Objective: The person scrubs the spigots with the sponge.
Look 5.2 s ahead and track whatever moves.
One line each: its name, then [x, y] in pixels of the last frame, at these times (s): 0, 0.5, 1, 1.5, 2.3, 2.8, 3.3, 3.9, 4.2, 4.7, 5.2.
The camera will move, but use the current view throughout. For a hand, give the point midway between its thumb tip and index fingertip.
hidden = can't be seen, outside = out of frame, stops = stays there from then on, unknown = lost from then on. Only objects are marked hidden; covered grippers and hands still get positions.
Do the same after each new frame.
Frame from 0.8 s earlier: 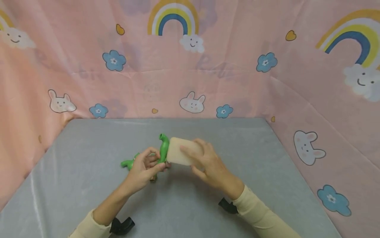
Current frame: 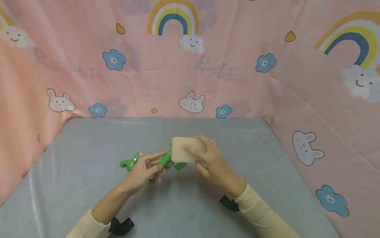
beige sponge: [188, 150] [182, 151] [192, 142] [179, 155] [187, 152] [181, 158] [191, 148] [192, 152] [190, 151] [188, 155] [182, 156]
green spigot: [169, 158] [161, 160] [153, 152] [156, 154] [164, 155] [162, 160] [163, 161] [163, 161] [162, 161] [160, 163] [159, 168]
left hand: [172, 158] [168, 157] [155, 147] [165, 153] [165, 156] [168, 158] [165, 154] [166, 155] stops
right hand: [198, 151] [192, 155] [198, 149] [187, 160] [194, 155] [190, 160] [198, 153] [199, 154] [197, 155] [196, 157] [190, 159]

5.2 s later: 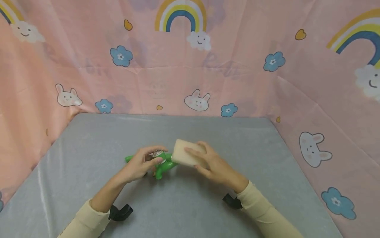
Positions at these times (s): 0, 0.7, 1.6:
beige sponge: [188, 154] [202, 140] [207, 144]
green spigot: [164, 165] [142, 149] [119, 145]
left hand: [171, 154] [145, 145] [121, 143]
right hand: [196, 157] [208, 144] [212, 145]

